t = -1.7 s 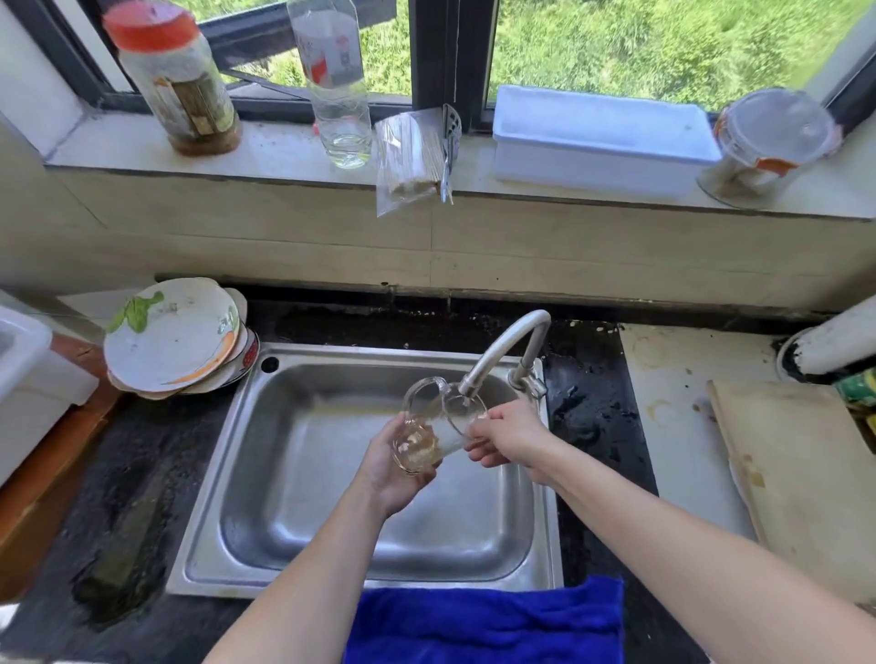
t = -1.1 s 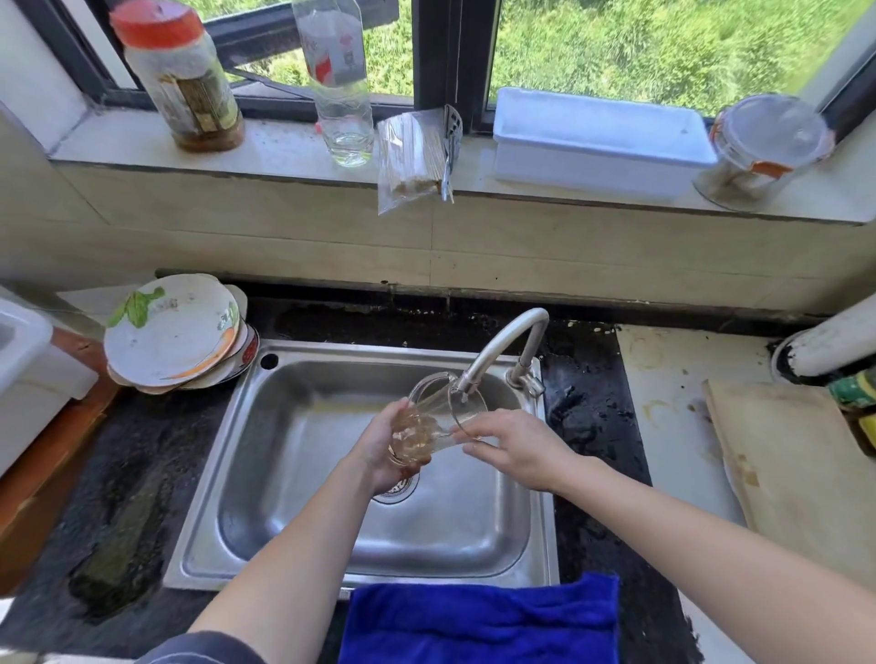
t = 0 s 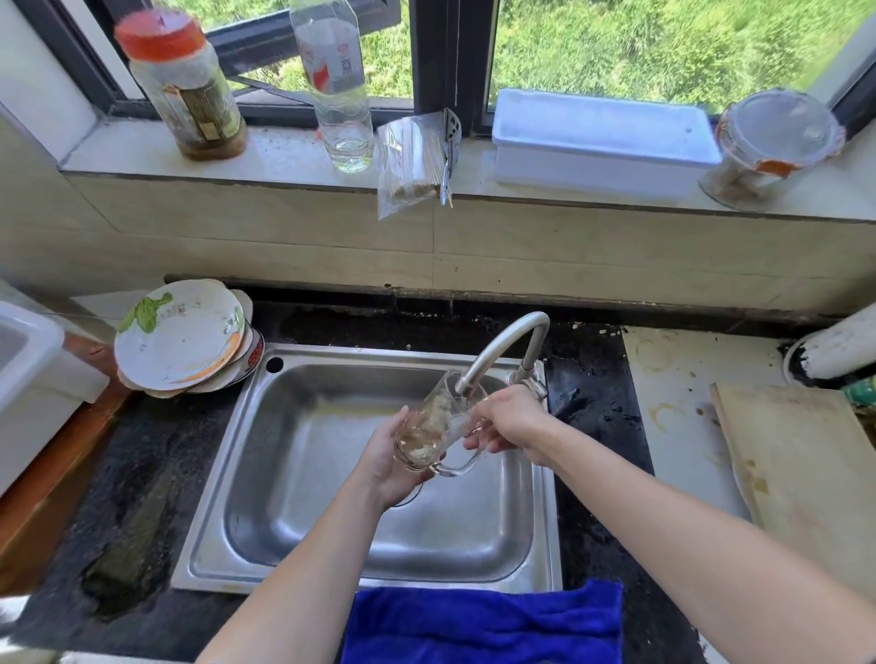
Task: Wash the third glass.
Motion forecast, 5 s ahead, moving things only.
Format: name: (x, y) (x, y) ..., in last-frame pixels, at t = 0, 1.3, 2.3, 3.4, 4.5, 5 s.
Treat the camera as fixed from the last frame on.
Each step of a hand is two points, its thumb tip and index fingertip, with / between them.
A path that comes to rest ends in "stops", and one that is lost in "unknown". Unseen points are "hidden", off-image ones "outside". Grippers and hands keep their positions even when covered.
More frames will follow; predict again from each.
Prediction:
clear glass mug with handle: (439, 424) (451, 406) (434, 399) (446, 398) (434, 415) (434, 420)
left hand: (417, 410)/(441, 421) (431, 418)/(436, 426) (412, 430)/(421, 389) (414, 407)/(427, 402) (424, 390)/(433, 407) (414, 394)/(429, 409)
right hand: (478, 414)/(473, 427) (458, 416)/(458, 417) (465, 429)/(436, 404) (439, 413)/(430, 414) (464, 447)/(440, 431) (469, 448)/(433, 434)

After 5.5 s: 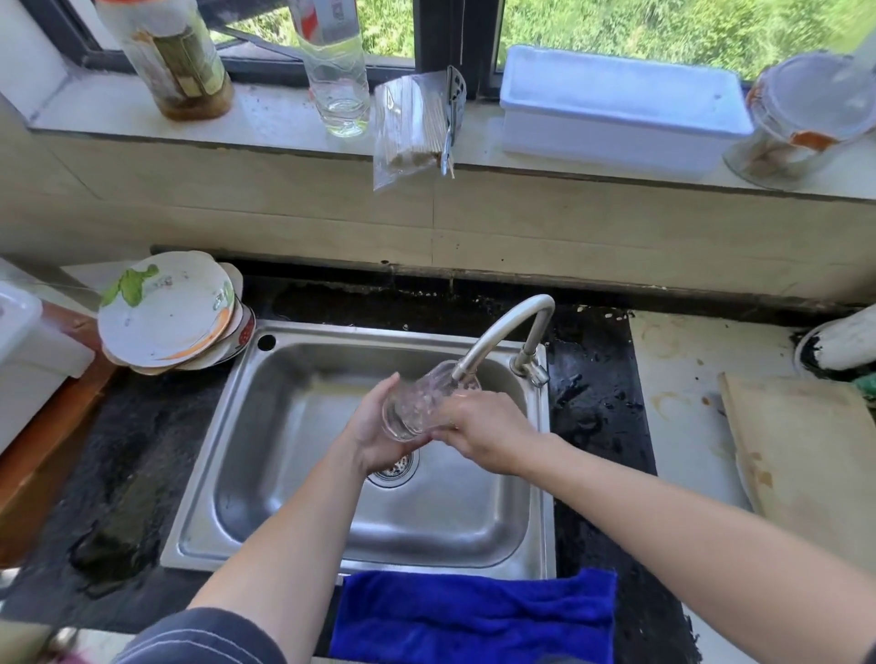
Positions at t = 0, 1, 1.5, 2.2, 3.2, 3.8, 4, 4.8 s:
clear glass mug with handle: (427, 403) (437, 393) (430, 416) (429, 411) (463, 405) (453, 415) (453, 409) (448, 410)
left hand: (406, 380)/(433, 393) (416, 377)/(442, 396) (411, 393)/(433, 409) (414, 400)/(425, 434) (422, 377)/(421, 385) (422, 408)/(432, 395) (417, 409)/(422, 395) (436, 424)/(444, 422)
right hand: (428, 428)/(419, 422) (434, 410)/(426, 405) (423, 433)/(424, 422) (466, 388)/(468, 397) (482, 386)/(474, 403) (474, 388)/(460, 378) (459, 402)/(448, 376) (477, 357)/(464, 370)

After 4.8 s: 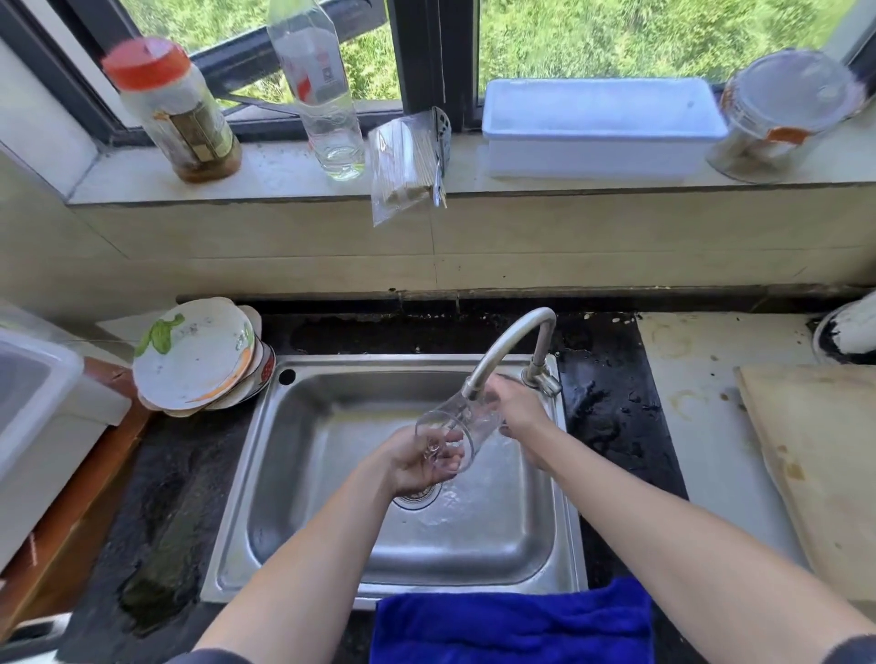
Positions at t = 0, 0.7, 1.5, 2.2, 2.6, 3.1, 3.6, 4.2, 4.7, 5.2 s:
clear glass mug with handle: (461, 427) (475, 431) (463, 413) (444, 410) (459, 399) (460, 422) (443, 428) (470, 439) (481, 439) (485, 437)
left hand: (450, 442)/(458, 439) (453, 446)/(460, 430) (458, 434)/(462, 440) (434, 424)/(439, 430) (450, 430)/(464, 429) (417, 409)/(429, 426) (405, 423)/(416, 426) (438, 389)/(442, 415) (484, 402)/(470, 416) (474, 423)/(469, 433)
right hand: (484, 374)/(474, 387) (481, 377)/(487, 390) (487, 372)/(478, 377) (454, 393)/(456, 375) (485, 370)/(483, 373) (461, 388)/(476, 383) (431, 434)/(440, 377) (470, 403)/(481, 374) (534, 399)/(548, 378) (554, 373)/(552, 375)

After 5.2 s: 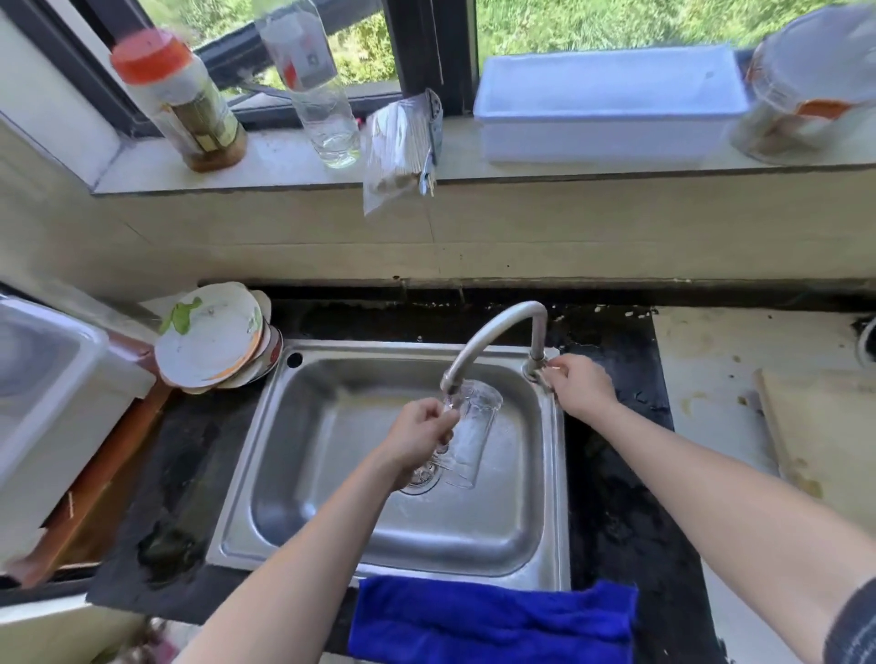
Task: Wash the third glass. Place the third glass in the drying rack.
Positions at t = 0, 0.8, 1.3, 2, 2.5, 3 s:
clear glass mug with handle: (465, 431) (450, 455) (555, 597) hidden hidden hidden
left hand: (456, 416)/(448, 426) (403, 478)/(413, 466) (451, 500)/(457, 498) outside unknown
right hand: (548, 369)/(548, 371) (438, 444)/(487, 416) (526, 612)/(596, 535) unknown

